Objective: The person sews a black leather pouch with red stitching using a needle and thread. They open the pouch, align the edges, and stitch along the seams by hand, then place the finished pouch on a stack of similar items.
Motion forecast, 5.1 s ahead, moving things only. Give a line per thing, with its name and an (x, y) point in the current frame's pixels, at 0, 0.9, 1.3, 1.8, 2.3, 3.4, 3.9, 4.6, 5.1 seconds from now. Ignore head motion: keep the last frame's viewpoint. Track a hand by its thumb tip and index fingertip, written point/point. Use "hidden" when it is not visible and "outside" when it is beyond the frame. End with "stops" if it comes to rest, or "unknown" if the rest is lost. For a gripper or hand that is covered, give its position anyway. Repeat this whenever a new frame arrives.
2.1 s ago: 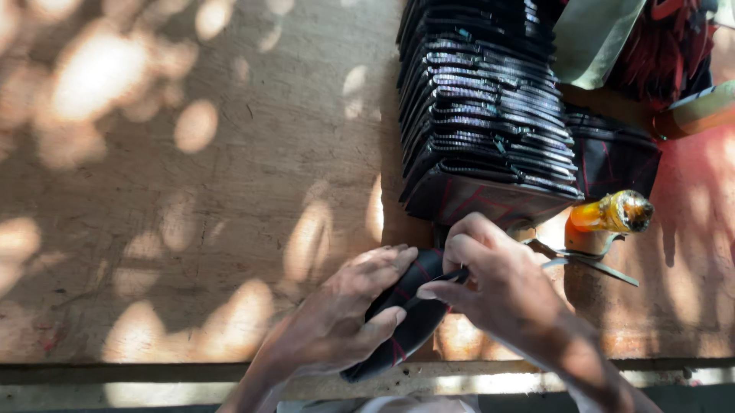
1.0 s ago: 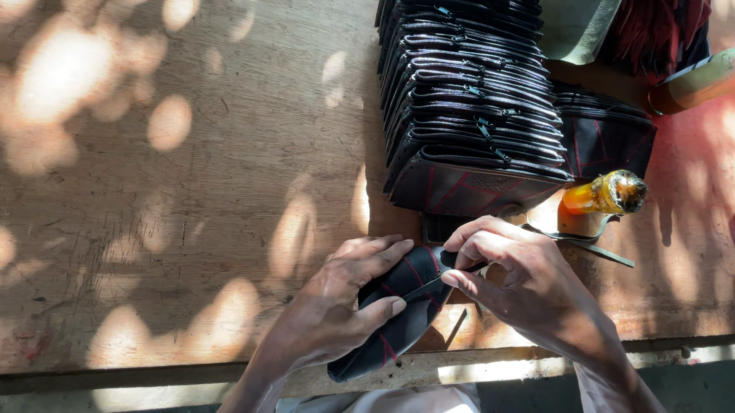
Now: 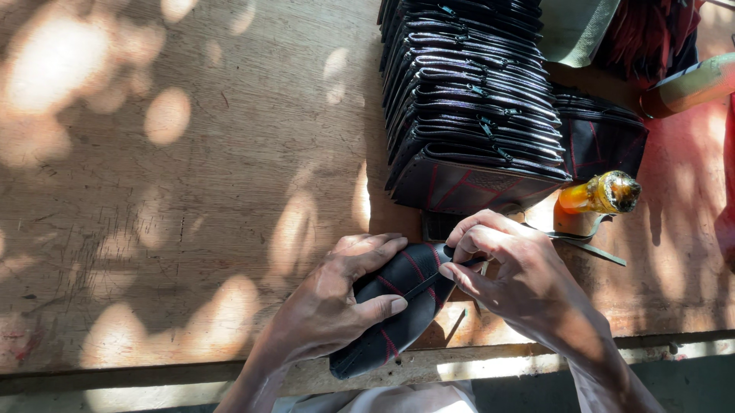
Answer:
thin black and green leather strip: (473, 263) (474, 274) (475, 273) (474, 268) (462, 273) (478, 267) (476, 268) (482, 280) (493, 251)
left hand: (403, 308)/(401, 240) (431, 288)/(435, 236) (432, 286)/(439, 236) (430, 291)/(439, 240) (435, 294)/(437, 236) (434, 291)/(438, 243) (429, 286)/(439, 244) (442, 280)/(444, 244) (440, 275)/(441, 247)
right hand: (443, 270)/(451, 258) (456, 267)/(462, 267) (455, 266)/(463, 264) (447, 279)/(458, 264) (445, 281)/(452, 264) (452, 273)/(461, 265) (455, 272)/(459, 259) (460, 263)/(470, 260) (484, 258)/(498, 256)

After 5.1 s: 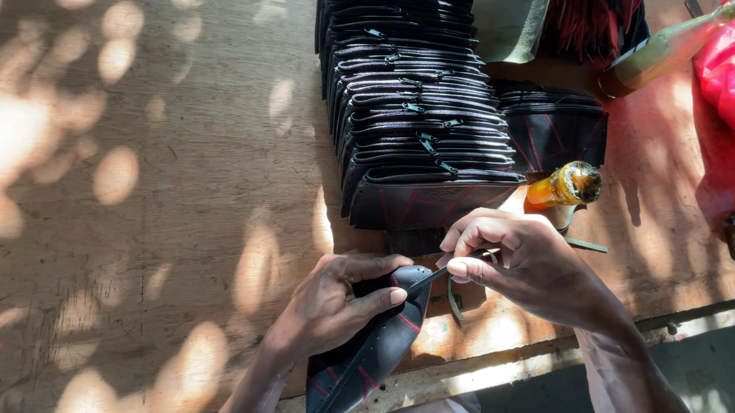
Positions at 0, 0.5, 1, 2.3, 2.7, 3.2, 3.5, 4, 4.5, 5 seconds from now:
black leather pouch with red stitching: (373, 342) (373, 340) (381, 335) (241, 247) stops
thin black and green leather strip: (459, 262) (455, 257) (361, 402) outside outside outside hidden hidden hidden hidden
thin black and green leather strip: (580, 243) (580, 243) (580, 243) (580, 243) (580, 243) (580, 243) (580, 243) (580, 243) (594, 284) (487, 292)
wavy dark leather strip: (532, 235) (532, 235) (532, 235) (532, 235) (532, 235) (532, 235) (532, 235) (532, 235) (505, 273) (497, 269)
left hand: (407, 295)/(410, 263) (402, 296)/(407, 268) (397, 308)/(390, 264) (276, 278)/(264, 240) (392, 334)/(389, 331) outside/(527, 411) unknown
right hand: (452, 270)/(465, 266) (454, 255)/(444, 248) outside (457, 406)/(463, 394) outside (616, 399)/(608, 378) (632, 379)/(641, 361) (457, 264)/(451, 245) outside (501, 321)/(525, 286)

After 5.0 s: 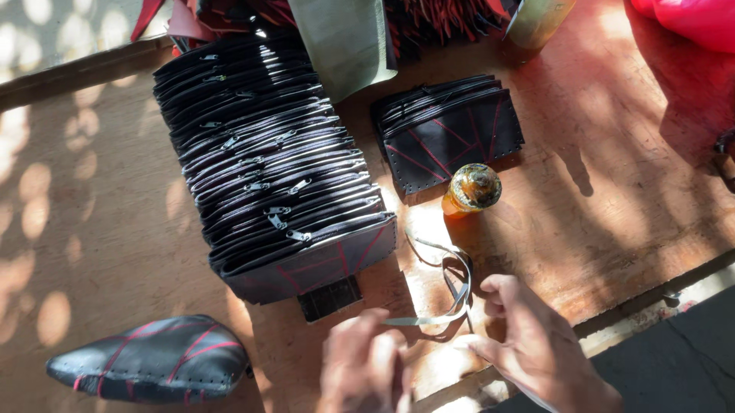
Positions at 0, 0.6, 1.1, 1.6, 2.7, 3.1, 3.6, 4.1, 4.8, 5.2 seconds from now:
black leather pouch with red stitching: (152, 360) (152, 360) (152, 360) (152, 360) outside (218, 405) outside (236, 374) (253, 372) (251, 377)
thin black and green leather strip: (442, 315) (686, 243) (422, 359) outside (382, 383) (371, 390) (372, 370) outside outside outside
wavy dark leather strip: (459, 281) (479, 293) (444, 367) stops
left hand: (404, 361)/(400, 340) (430, 331)/(425, 296) (387, 374)/(395, 373) outside outside/(179, 410) outside/(177, 397) outside/(34, 412) outside/(203, 390) outside/(252, 387) outside/(261, 386)
right hand: (475, 338)/(493, 292) (629, 298)/(624, 280) (443, 367)/(442, 341) outside (351, 365)/(342, 355) (332, 370)/(329, 364) (379, 383)/(374, 382) outside outside/(297, 405) outside/(297, 400)

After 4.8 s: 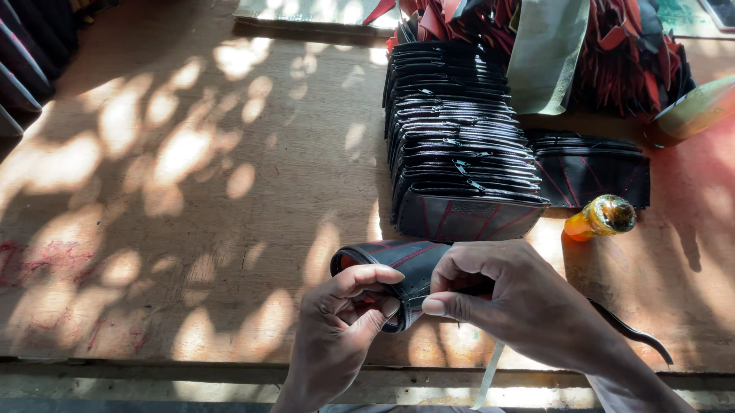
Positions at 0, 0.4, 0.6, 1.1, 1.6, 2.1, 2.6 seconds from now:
thin black and green leather strip: (494, 350) (497, 352) (497, 352) (491, 362) (452, 309) (439, 317) (443, 321)
left hand: (392, 308)/(398, 279) (403, 307)/(408, 279) (407, 307)/(409, 281) (398, 321)/(409, 290) (396, 330)/(402, 296) (411, 327)/(402, 285) (399, 325)/(393, 288)
right hand: (425, 307)/(443, 298) (423, 303)/(443, 295) (423, 304)/(445, 294) (424, 317)/(446, 302) (428, 336)/(446, 309) (422, 341)/(432, 313) (482, 336)/(484, 324)

